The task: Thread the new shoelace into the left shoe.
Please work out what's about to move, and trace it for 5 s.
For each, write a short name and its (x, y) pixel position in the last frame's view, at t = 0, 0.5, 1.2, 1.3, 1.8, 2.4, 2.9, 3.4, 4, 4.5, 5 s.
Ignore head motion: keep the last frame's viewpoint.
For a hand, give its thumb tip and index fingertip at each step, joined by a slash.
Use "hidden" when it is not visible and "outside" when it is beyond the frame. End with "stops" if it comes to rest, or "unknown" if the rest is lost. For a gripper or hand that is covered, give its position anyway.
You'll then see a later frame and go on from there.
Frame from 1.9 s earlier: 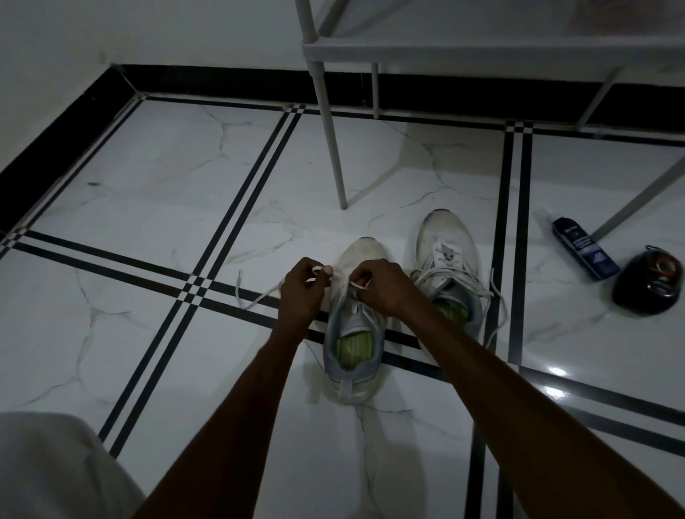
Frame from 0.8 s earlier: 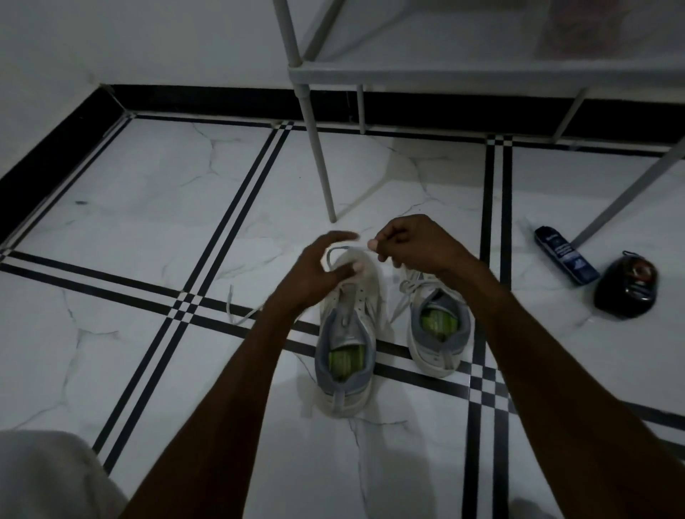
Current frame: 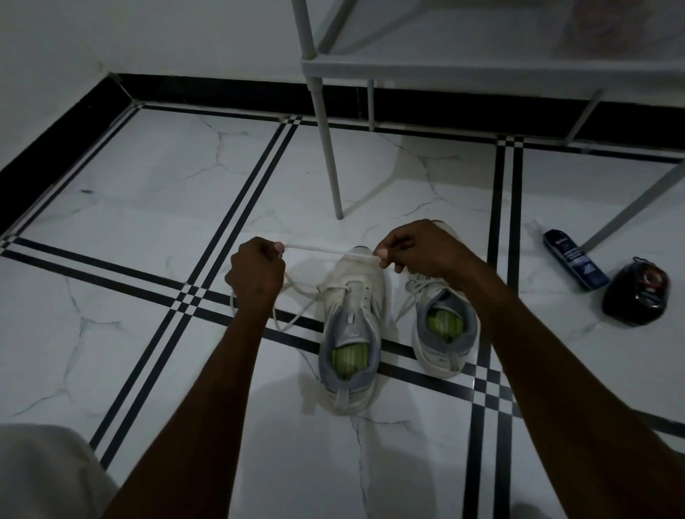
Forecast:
white shoelace: (310, 262) (341, 268) (282, 286) (279, 289) (276, 291) (275, 293) (306, 278) (352, 281) (361, 285) (359, 278) (355, 284)
white sneaker with green insole: (352, 329) (352, 329) (352, 329) (351, 329) (348, 330) (347, 331) (345, 327) stops
left hand: (277, 244)/(279, 250) (366, 275)/(364, 249) (352, 285)/(348, 286) (352, 286)/(348, 287) (352, 291)/(350, 290) (351, 288)/(344, 278) (354, 287)/(349, 297) (353, 290)/(351, 300) (344, 291)/(342, 303) (348, 292)/(345, 298) (353, 296)/(350, 298)
right hand: (383, 253)/(381, 255) (369, 271)/(375, 259) (357, 291)/(370, 285) (358, 289)/(369, 291) (369, 296)/(366, 296) (364, 293)/(364, 296) (477, 223)/(471, 214) (435, 232)/(423, 235) (421, 250)/(412, 254) (447, 236)/(438, 237) (362, 282)/(363, 284)

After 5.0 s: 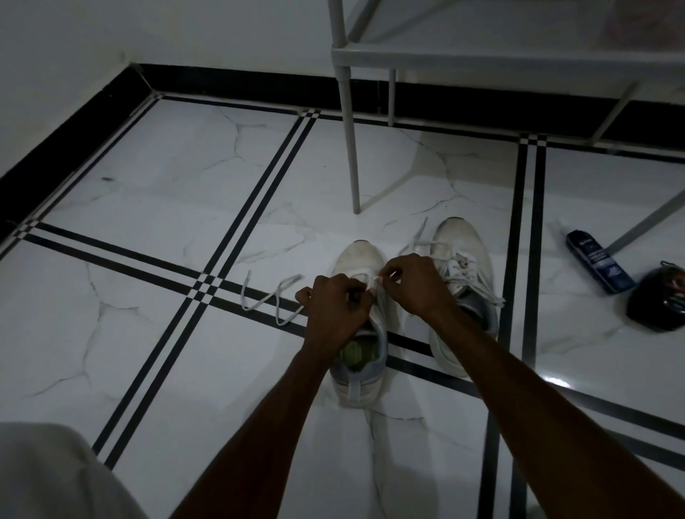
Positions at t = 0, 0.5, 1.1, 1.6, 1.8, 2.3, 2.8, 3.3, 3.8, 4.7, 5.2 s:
white shoelace: (372, 278) (362, 276) (363, 274) (361, 274) (361, 272) (355, 270) (355, 268) (349, 238) (337, 176) (288, 40) outside
white sneaker with green insole: (359, 322) (358, 324) (358, 323) (356, 321) (355, 319) (346, 302) stops
left hand: (371, 289)/(367, 291) (341, 287)/(339, 284) (344, 287)/(338, 285) (352, 272)/(342, 297) (352, 279)/(344, 293) (336, 277)/(336, 291) (334, 276)/(337, 290) (316, 225)/(334, 231) (300, 118)/(326, 126) outside outside
right hand: (380, 276)/(381, 278) (385, 272)/(391, 280) (397, 268)/(391, 275) (369, 267)/(378, 290) (373, 268)/(378, 277) (376, 269)/(383, 274) (371, 271)/(381, 273) (367, 211)/(351, 215) (348, 104)/(331, 119) outside outside

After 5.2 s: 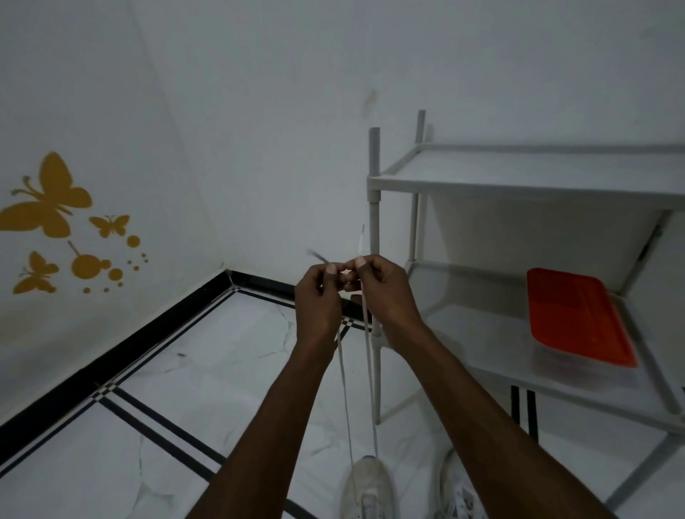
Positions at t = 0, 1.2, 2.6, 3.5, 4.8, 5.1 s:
white shoelace: (353, 342) (346, 394) (358, 506) (364, 510) outside (318, 513)
white sneaker with green insole: (368, 494) (368, 494) outside stops
left hand: (328, 265)/(342, 268) (331, 306)/(334, 302) outside/(358, 515) (356, 515)/outside outside outside
right hand: (361, 259)/(348, 268) (355, 310)/(350, 301) outside (372, 514)/outside outside outside

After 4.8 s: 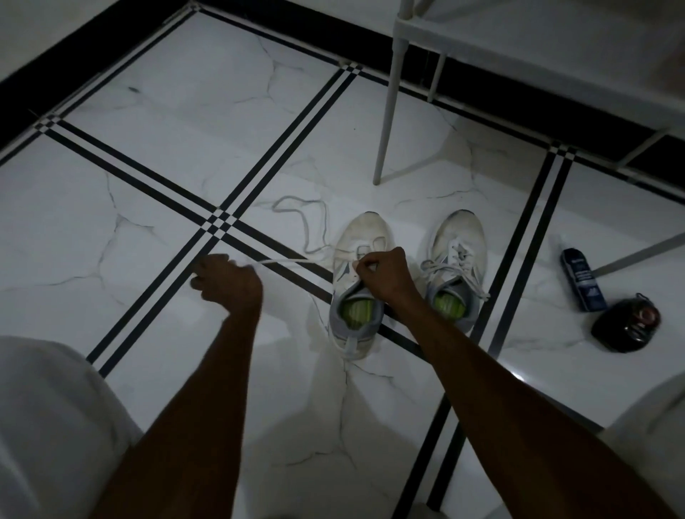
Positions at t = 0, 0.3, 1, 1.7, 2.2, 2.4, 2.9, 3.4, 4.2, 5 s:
white shoelace: (310, 260) (303, 250) (303, 233) (319, 259) (315, 256) (314, 264) (315, 265) (317, 265) (312, 247) (296, 253)
white sneaker with green insole: (359, 286) (356, 289) (360, 289) (360, 289) (358, 288) (358, 288) (358, 288) (358, 288) (335, 276) (333, 281)
left hand: (230, 270)/(213, 265) (343, 260)/(340, 266) (326, 265)/(330, 242) (315, 241)/(308, 261) (281, 214)/(283, 244) (309, 219)/(308, 249) (306, 223)/(308, 250) (311, 229)/(310, 257) (309, 246)/(311, 258) (283, 221)/(287, 243)
right hand: (356, 266)/(357, 270) (353, 265)/(353, 269) (352, 266)/(355, 273) (353, 264)/(360, 270) (382, 231)/(376, 221) (322, 241)/(315, 230) (322, 248)/(315, 249) (330, 245)/(323, 249) (328, 241)/(320, 249) (316, 218)/(309, 223)

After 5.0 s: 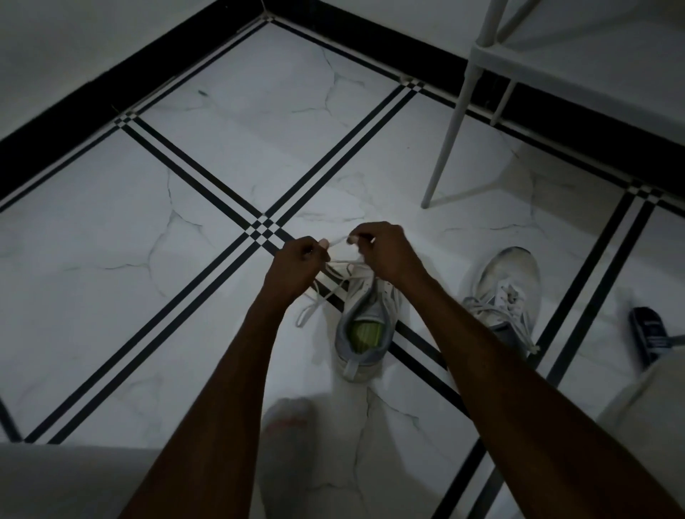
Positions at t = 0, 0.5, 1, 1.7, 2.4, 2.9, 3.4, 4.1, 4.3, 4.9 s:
white shoelace: (334, 273) (329, 266) (355, 266) (366, 264) (326, 272) (326, 271) (355, 267) (381, 270) (369, 264) (374, 263)
left hand: (325, 239)/(326, 261) (332, 222)/(327, 230) (365, 250)/(358, 254) (367, 272)/(364, 273) (379, 277)/(374, 275) (379, 263)/(375, 282) (380, 279)/(378, 298) (380, 279)/(379, 284) (381, 279)/(381, 291) (381, 279)/(377, 284)
right hand: (359, 239)/(351, 244) (338, 255)/(339, 258) (372, 283)/(392, 282) (372, 290)/(392, 277) (380, 281)/(384, 279) (388, 278)/(388, 279) (468, 247)/(471, 242) (492, 240)/(492, 228) (391, 273)/(396, 253) (392, 266)/(392, 269)

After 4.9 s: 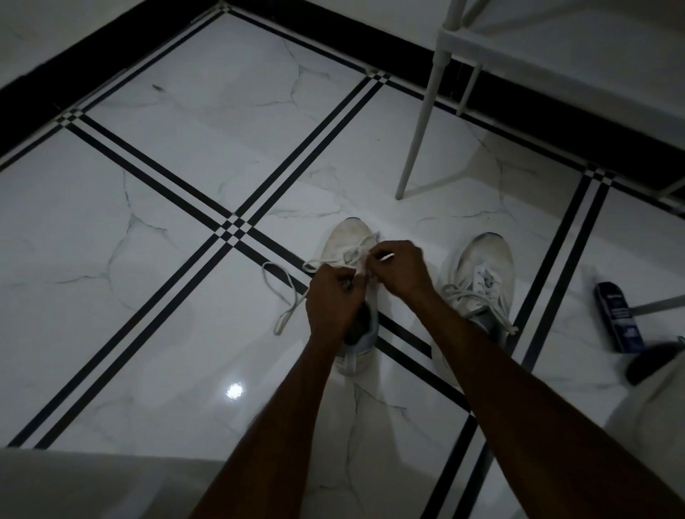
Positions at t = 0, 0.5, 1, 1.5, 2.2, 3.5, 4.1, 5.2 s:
white shoelace: (353, 257) (368, 255) (374, 256) (381, 230) (371, 229) (377, 246) (350, 251) (352, 260)
left hand: (361, 272)/(357, 277) (362, 270)/(357, 273) (370, 269)/(357, 272) (354, 249)/(351, 243) (330, 244)/(327, 248) (382, 247)/(384, 260) (350, 274)/(340, 275) (343, 266)/(346, 277)
right hand: (371, 258)/(371, 261) (360, 258)/(370, 264) (392, 220)/(392, 224) (428, 178)/(416, 183) (446, 189)/(433, 189) (398, 203)/(385, 204) (361, 241)/(358, 238) (364, 270)/(363, 269)

